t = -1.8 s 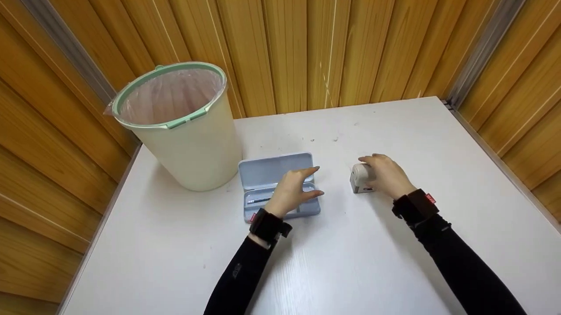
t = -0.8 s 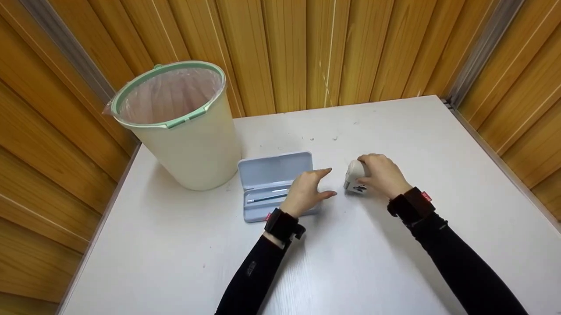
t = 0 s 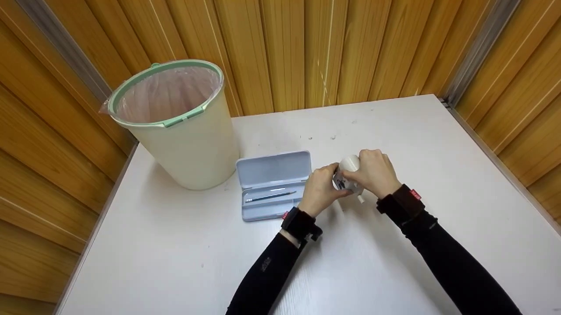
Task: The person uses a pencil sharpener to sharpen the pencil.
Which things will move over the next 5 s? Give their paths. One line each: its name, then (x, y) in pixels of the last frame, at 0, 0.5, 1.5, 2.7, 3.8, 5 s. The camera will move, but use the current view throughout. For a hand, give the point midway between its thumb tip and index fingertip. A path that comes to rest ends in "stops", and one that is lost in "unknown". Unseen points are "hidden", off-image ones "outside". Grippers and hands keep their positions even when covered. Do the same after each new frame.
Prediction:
white hand-crank pencil sharpener: (348, 175) (340, 174) (334, 178) (321, 169) (318, 169) (300, 166)
left hand: (352, 183) (342, 182) (328, 183) (321, 176) (319, 175) (302, 174)
right hand: (357, 173) (352, 163) (340, 181) (336, 171) (331, 177) (347, 160)

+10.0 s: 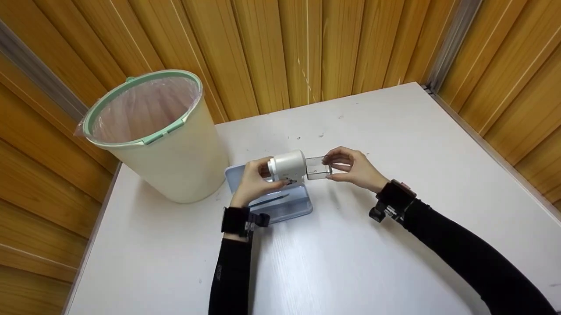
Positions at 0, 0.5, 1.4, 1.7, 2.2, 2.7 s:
white hand-crank pencil sharpener: (288, 168) (301, 171) (311, 173) (314, 173) (321, 173) (335, 176)
left hand: (290, 176) (303, 177) (311, 180) (315, 180) (314, 175) (291, 176)
right hand: (331, 170) (330, 176) (325, 178) (325, 173) (332, 174) (345, 175)

